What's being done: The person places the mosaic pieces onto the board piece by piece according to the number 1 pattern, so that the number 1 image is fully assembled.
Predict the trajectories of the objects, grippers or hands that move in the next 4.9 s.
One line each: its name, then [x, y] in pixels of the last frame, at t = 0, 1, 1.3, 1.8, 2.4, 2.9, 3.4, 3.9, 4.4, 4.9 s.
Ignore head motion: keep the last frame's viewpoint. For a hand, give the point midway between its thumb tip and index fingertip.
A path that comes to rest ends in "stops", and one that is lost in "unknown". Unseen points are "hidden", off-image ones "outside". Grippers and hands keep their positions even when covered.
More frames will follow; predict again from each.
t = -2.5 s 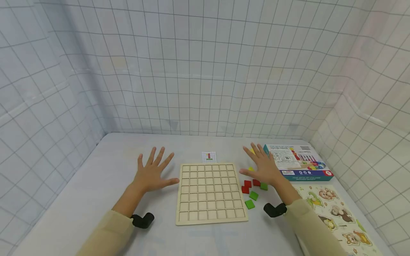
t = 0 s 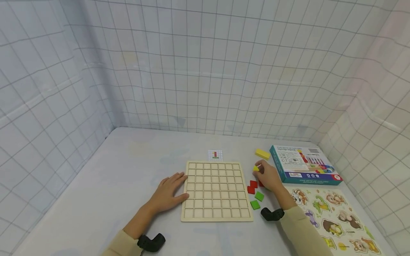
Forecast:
yellow triangular tile: [256, 169] [241, 168] [236, 167] [229, 167] [217, 171] [208, 173] stops
right hand: [248, 169] [235, 166] [230, 166] [223, 166] [211, 168] [203, 169] [202, 170] [203, 170] [203, 170] [208, 169]

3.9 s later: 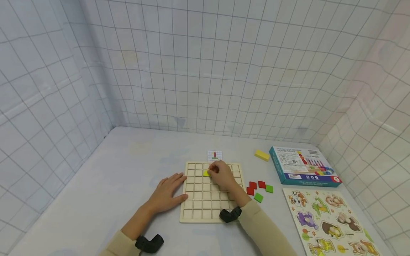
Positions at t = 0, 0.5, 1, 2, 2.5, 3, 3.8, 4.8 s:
red square tile: [262, 185] [262, 185] [262, 185] [262, 185] [262, 185] [261, 184] [257, 181] [231, 174]
right hand: [202, 171] [202, 170] [208, 170] [239, 170] [253, 177] [253, 183] [251, 178] [224, 171]

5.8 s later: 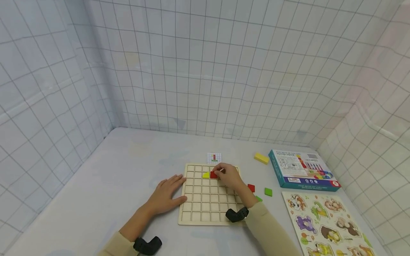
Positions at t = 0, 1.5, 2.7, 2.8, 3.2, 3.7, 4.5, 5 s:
red square tile: [251, 188] hidden [250, 187] [250, 187] [251, 186] [251, 186] [249, 185] [244, 181]
right hand: [207, 171] [223, 174] [244, 187] [244, 187] [245, 187] [245, 186] [243, 181] [238, 178]

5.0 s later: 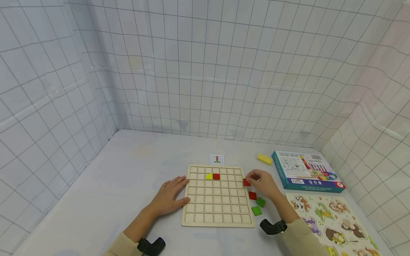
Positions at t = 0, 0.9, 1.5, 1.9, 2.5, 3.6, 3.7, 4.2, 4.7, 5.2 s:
red square tile: [247, 182] [233, 181] [220, 182] [217, 183] stops
right hand: [240, 179] [226, 177] [214, 179] [212, 181] [211, 181] [229, 181] [232, 182] [244, 187] [247, 193] [246, 194]

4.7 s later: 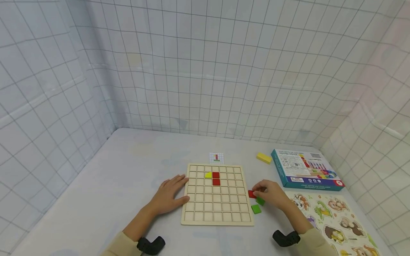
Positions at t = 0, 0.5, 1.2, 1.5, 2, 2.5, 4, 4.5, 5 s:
red square tile: [252, 194] [252, 194] [253, 193] [252, 194] [250, 190] [244, 189] [221, 187] [217, 189] [217, 190]
right hand: [246, 191] [246, 193] [246, 193] [246, 191] [244, 186] [238, 184] [215, 182] [210, 184] [210, 186]

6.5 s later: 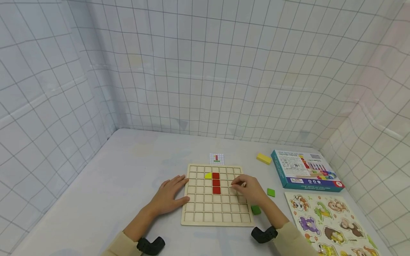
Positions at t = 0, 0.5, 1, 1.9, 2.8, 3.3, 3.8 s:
green square tile: [271, 192] hidden hidden [270, 192] [269, 192] [264, 191] [256, 189]
right hand: [225, 185] [237, 185] [253, 186] [262, 191] [262, 189] [256, 186] [248, 184]

